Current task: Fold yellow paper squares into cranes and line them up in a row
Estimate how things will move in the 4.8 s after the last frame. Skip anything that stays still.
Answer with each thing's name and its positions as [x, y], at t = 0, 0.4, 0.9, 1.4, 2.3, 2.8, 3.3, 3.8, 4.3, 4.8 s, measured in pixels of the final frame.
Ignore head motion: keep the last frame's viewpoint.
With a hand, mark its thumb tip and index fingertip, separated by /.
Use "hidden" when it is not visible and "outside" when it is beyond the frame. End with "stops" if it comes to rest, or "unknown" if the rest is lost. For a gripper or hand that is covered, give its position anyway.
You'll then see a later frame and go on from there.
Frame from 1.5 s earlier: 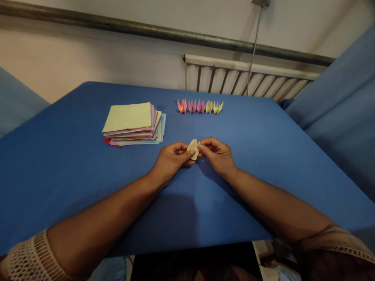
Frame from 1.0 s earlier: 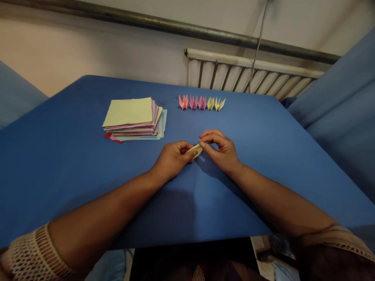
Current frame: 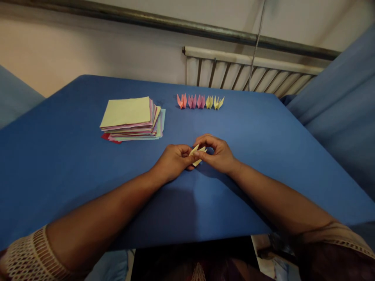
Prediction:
yellow paper crane: [198, 155] [200, 161] [191, 146] stops
left hand: [203, 157]/[195, 162] [205, 162]/[198, 164] [199, 148]/[195, 145] [201, 149]/[198, 148] [197, 149]/[199, 147] [198, 146]/[197, 146] [198, 146]/[196, 145] [198, 146]/[198, 146] [200, 147]/[197, 147] [200, 148]/[197, 150]
right hand: [195, 151]/[196, 150] [195, 146]/[200, 155] [198, 142]/[199, 143] [197, 143]/[201, 147] [197, 144]/[198, 145] [196, 145]/[199, 146] [198, 144]/[198, 148] [197, 144]/[198, 146] [201, 147]/[198, 142] [200, 148]/[199, 147]

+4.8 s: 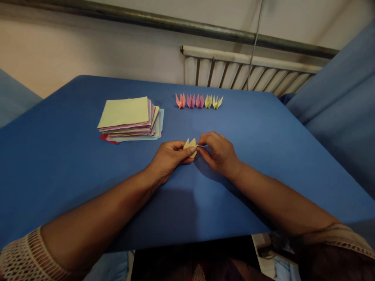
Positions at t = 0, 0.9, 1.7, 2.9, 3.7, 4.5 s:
left hand: [199, 148]/[196, 150] [197, 147]/[195, 147] [198, 147]/[196, 148] [196, 147]/[193, 146] [193, 143]/[191, 143] [195, 145]/[192, 146]

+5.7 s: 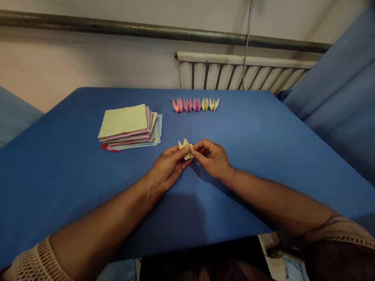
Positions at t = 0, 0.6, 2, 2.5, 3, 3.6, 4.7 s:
right hand: [192, 152]/[193, 153] [191, 154]/[194, 156] [195, 149]/[197, 151] [198, 142]/[195, 148] [196, 145]/[199, 150] [194, 146]/[198, 150] [196, 148]/[197, 145]

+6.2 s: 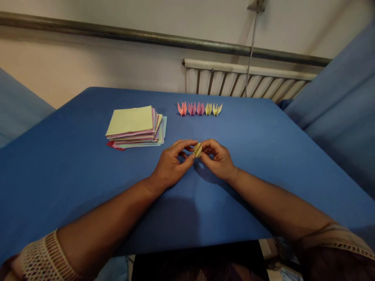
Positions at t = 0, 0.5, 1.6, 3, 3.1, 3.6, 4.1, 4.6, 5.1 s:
left hand: [196, 156]/[198, 143] [195, 153]/[194, 153] [194, 152]/[192, 151] [184, 156]/[185, 156] [184, 156]/[185, 156] [186, 154]/[186, 154] [193, 149]/[195, 146] [195, 155]/[200, 152] [198, 156]/[203, 153]
right hand: [200, 154]/[201, 152] [199, 153]/[198, 152] [198, 153]/[199, 153] [204, 153]/[203, 155] [205, 153]/[203, 155] [204, 152]/[203, 154] [197, 151]/[200, 152] [201, 147]/[200, 148] [203, 146]/[204, 151]

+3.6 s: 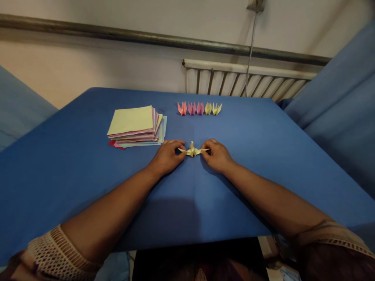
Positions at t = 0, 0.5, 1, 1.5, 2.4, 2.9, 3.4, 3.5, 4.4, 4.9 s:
left hand: [185, 153]/[186, 153] [192, 148]/[194, 145] [195, 154]/[199, 151] [197, 155]/[202, 152] [195, 149]/[191, 145] [199, 153]/[195, 147] [193, 151]/[191, 152] [193, 151]/[191, 152] [193, 151]/[194, 154] [194, 156]/[193, 155]
right hand: [203, 151]/[202, 153] [196, 150]/[199, 151] [200, 146]/[199, 147] [202, 145]/[203, 150] [198, 153]/[200, 147] [198, 153]/[200, 158] [200, 149]/[206, 159] [205, 144]/[209, 152] [201, 151]/[203, 156] [201, 153]/[201, 155]

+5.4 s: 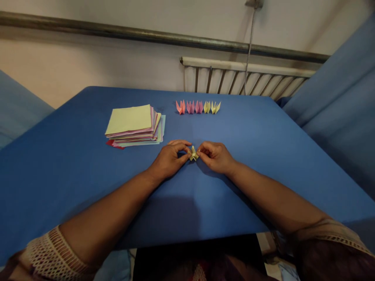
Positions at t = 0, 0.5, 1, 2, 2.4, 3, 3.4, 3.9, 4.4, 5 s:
yellow paper crane: [193, 155] [196, 160] [197, 161] [192, 153] [192, 154] [193, 153] [194, 148] [222, 109] [219, 109] [219, 109]
left hand: [192, 155]/[192, 155] [194, 158]/[194, 159] [195, 160]/[195, 161] [189, 151]/[189, 152] [186, 153]/[187, 154] [187, 156]/[188, 150] [179, 154]/[184, 150] [180, 153]/[183, 153] stops
right hand: [198, 155]/[199, 157] [198, 151]/[196, 147] [197, 151]/[199, 153] [196, 153]/[195, 148] [199, 151]/[198, 153] [197, 155]/[196, 150] [201, 145]/[201, 147] [226, 109]/[226, 108] [223, 109]/[222, 109] [223, 109]/[222, 108]

